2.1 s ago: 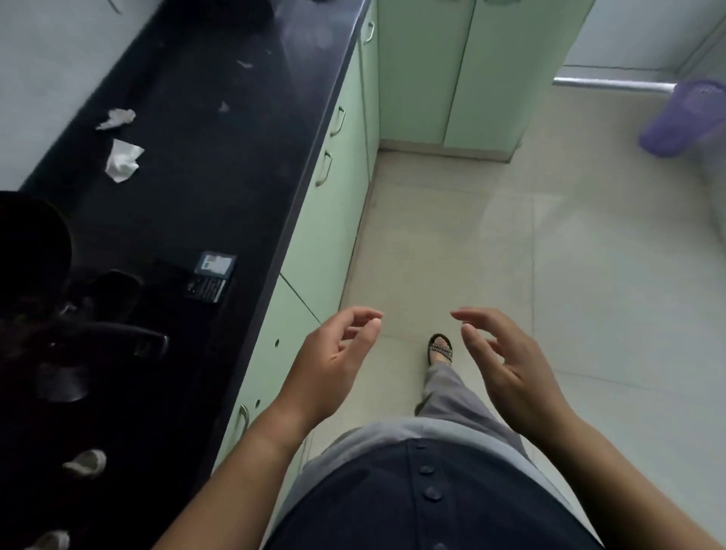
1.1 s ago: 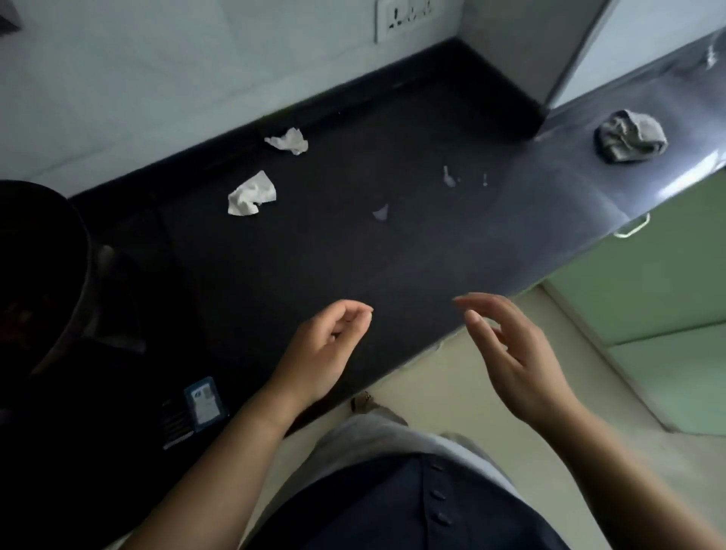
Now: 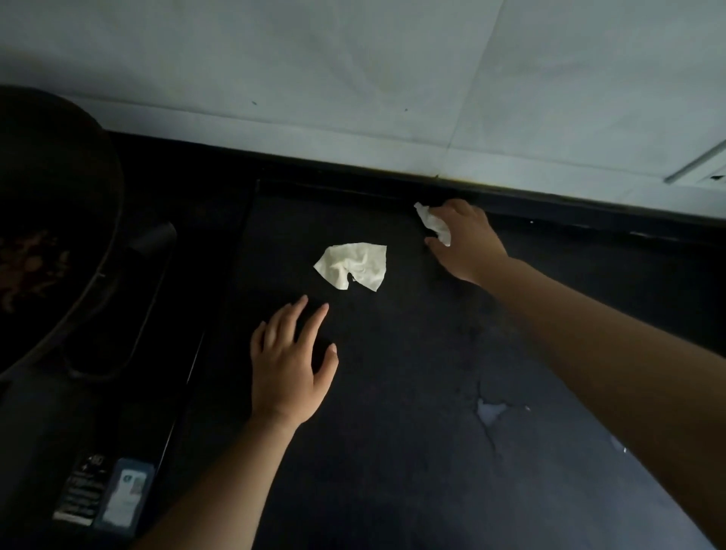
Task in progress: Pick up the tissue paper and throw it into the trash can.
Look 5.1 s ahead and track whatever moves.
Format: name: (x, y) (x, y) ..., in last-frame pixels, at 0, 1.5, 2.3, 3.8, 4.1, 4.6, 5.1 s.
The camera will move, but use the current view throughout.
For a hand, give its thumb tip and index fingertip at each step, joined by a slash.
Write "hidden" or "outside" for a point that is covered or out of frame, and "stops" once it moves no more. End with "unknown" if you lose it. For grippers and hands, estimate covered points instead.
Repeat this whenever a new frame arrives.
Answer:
small crumpled white tissue: (434, 223) (377, 334) outside hidden hidden hidden outside
larger white tissue: (353, 264) (367, 297) outside hidden hidden hidden outside
left hand: (331, 346)/(322, 310) (331, 346)/(322, 309) outside unknown
right hand: (431, 239)/(431, 209) (365, 303)/(379, 273) outside unknown

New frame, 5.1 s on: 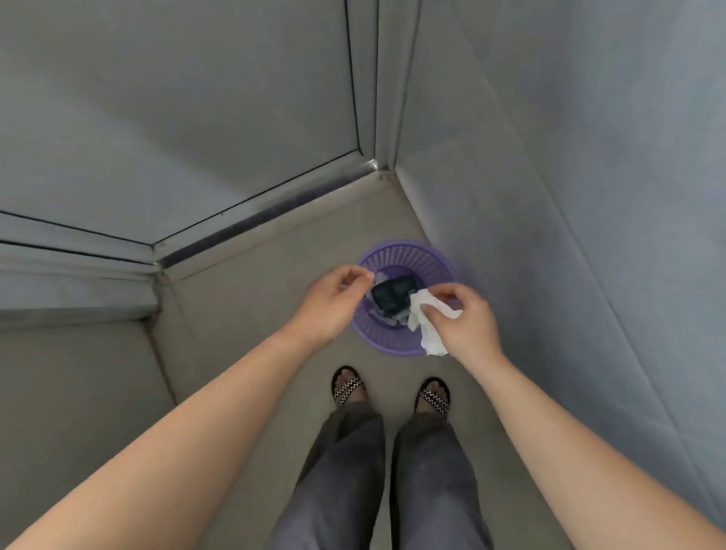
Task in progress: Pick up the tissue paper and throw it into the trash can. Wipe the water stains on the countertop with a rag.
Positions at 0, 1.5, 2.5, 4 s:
small crumpled white tissue: (433, 336) (389, 356) hidden hidden
larger white tissue: (422, 308) (388, 350) hidden hidden
left hand: (370, 274)/(376, 283) (314, 393)/(336, 387) unknown
right hand: (424, 306)/(426, 295) (404, 430)/(412, 379) unknown

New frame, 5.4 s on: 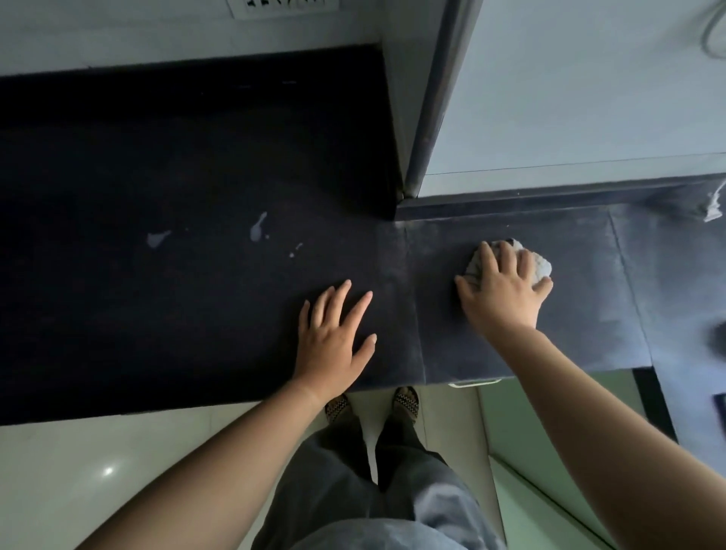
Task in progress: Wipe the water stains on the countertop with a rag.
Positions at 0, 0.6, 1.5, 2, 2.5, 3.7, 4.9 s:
grey rag: (508, 265) (479, 305) (103, 170) (92, 194) (89, 223) (104, 199) (179, 195)
left hand: (372, 336)/(366, 296) (373, 333)/(366, 292) (99, 251)/(97, 223) (96, 249)/(101, 223) (99, 251)/(102, 224) (98, 248)/(100, 221) (145, 263)/(138, 242)
right hand: (461, 275)/(484, 245) (439, 329)/(464, 283) (156, 198)/(161, 159) (147, 234)/(175, 202) (149, 251)/(173, 230) (152, 217)/(175, 194) (208, 221)/(223, 197)

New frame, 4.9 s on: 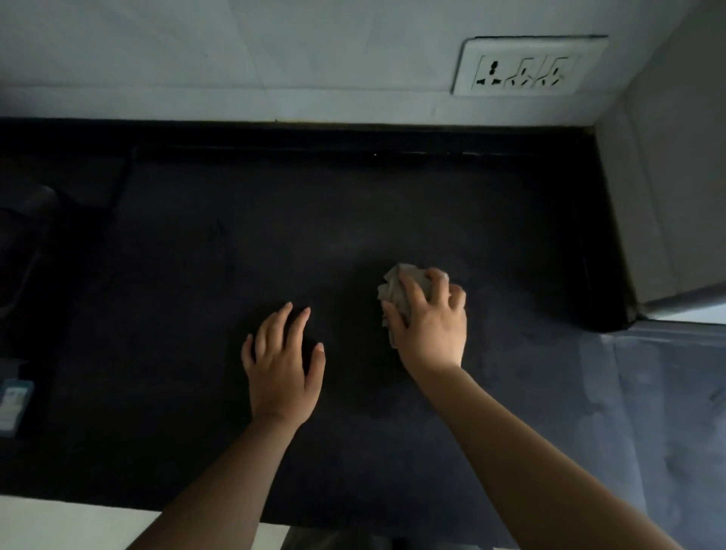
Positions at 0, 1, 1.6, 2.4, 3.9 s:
grey rag: (408, 297) (351, 290) (348, 305) (494, 361) (633, 477)
left hand: (318, 343)/(305, 312) (234, 357)/(229, 324) (235, 360)/(232, 326) (446, 450)/(442, 405) (489, 462)/(479, 417)
right hand: (388, 303)/(404, 277) (333, 293)/(352, 267) (331, 309)/(354, 282) (479, 368)/(495, 334) (641, 469)/(659, 445)

